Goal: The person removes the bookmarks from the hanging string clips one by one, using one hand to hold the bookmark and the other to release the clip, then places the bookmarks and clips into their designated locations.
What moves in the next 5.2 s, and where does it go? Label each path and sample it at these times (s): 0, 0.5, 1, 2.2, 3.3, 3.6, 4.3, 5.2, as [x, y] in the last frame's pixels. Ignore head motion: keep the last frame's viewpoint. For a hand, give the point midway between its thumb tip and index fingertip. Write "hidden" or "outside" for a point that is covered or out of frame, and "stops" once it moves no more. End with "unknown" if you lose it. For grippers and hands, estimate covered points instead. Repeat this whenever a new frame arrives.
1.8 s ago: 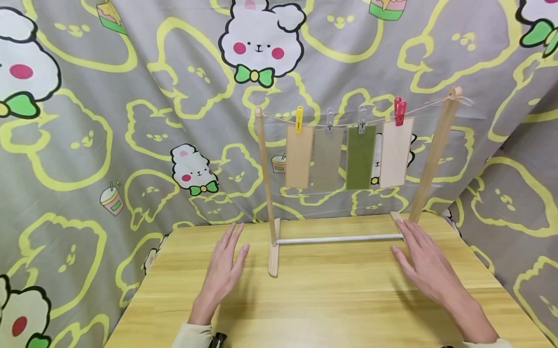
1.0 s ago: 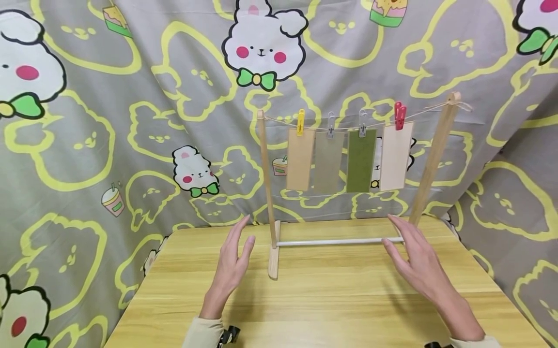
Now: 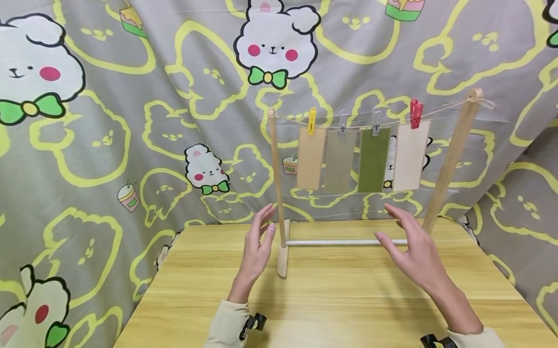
left hand: [273, 216] [280, 208] [284, 205] [291, 192] [302, 184] [302, 183] [301, 183] [301, 187]
right hand: [385, 222] [376, 215] [367, 205] [355, 190] [344, 172] [342, 167] [332, 149] [323, 117]

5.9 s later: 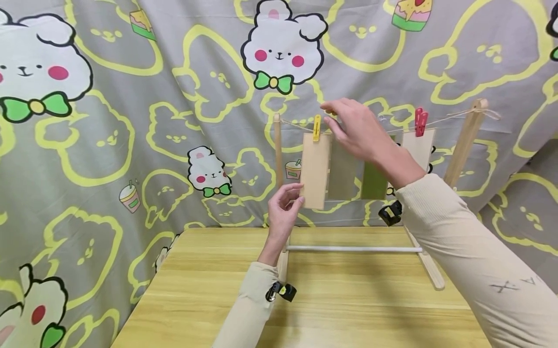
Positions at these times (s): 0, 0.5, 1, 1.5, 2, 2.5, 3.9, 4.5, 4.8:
tan paper bookmark: [316, 171] [315, 172] [315, 171] [316, 172] [314, 172] [311, 172] [301, 185] [291, 189] [286, 191]
yellow clothespin: [316, 129] [316, 129] [317, 130] [317, 132] [317, 131] [316, 124] [322, 120] [335, 123] [339, 130]
left hand: [304, 193] [304, 192] [305, 193] [304, 193] [302, 193] [301, 193] [289, 206] [280, 213] [276, 216]
right hand: [324, 113] [321, 113] [318, 116] [318, 118] [319, 116] [319, 110] [325, 106] [340, 113] [344, 122]

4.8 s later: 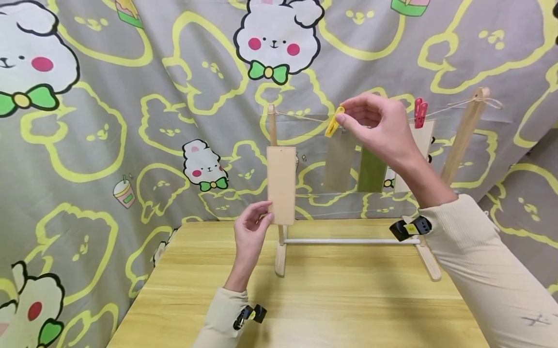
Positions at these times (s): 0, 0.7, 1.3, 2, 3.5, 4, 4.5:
tan paper bookmark: [282, 186] [273, 189] [270, 194] [261, 203] [256, 214] stops
yellow clothespin: [335, 122] [349, 144] [364, 166] [372, 191] [367, 214] [356, 220] [350, 224]
left hand: [272, 210] [263, 215] [261, 220] [252, 228] [247, 238] stops
right hand: [340, 114] [359, 138] [378, 163] [386, 190] [378, 212] [367, 218] [359, 220]

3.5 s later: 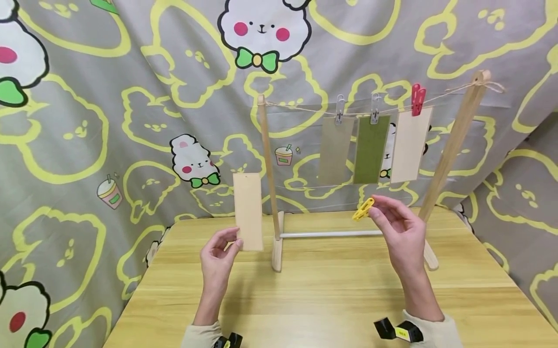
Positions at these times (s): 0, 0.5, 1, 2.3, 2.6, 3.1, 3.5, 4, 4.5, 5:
tan paper bookmark: [248, 212] [249, 213] [249, 214] [249, 228] [245, 237] [246, 241] [248, 244] [251, 246] [253, 248] [256, 250]
yellow clothespin: [364, 209] [352, 215] [346, 219] [330, 233] [327, 235] [322, 238] [315, 239] [309, 241] [305, 248] [304, 256]
left hand: [240, 237] [240, 238] [240, 238] [239, 249] [235, 257] [234, 259] [235, 261] [240, 262] [243, 263] [246, 265]
right hand: [375, 207] [364, 213] [356, 215] [335, 227] [331, 229] [326, 230] [318, 231] [311, 234] [306, 241] [304, 247]

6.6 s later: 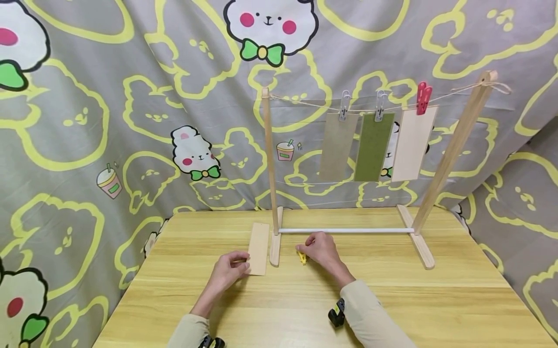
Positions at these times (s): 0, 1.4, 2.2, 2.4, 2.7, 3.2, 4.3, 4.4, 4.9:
left hand: [248, 264] [256, 254] [261, 244] [264, 244] [267, 242] [272, 241] [289, 223] [292, 220] [300, 214]
right hand: [302, 250] [315, 241] [320, 238] [320, 238] [324, 234] [330, 229] [345, 222] [347, 220] [352, 219]

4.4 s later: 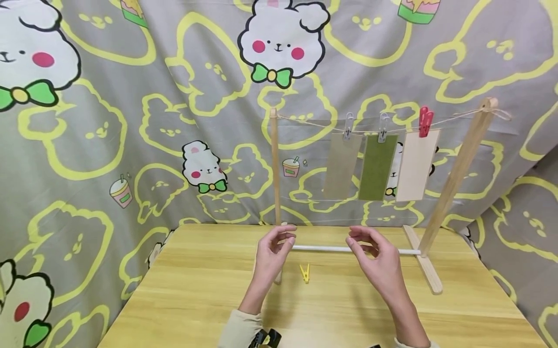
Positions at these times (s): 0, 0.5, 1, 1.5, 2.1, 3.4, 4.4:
left hand: [296, 234] [304, 229] [310, 222] [314, 215] [316, 206] [321, 193] [331, 191]
right hand: [350, 237] [355, 235] [358, 233] [361, 224] [366, 213] [370, 169] [370, 142]

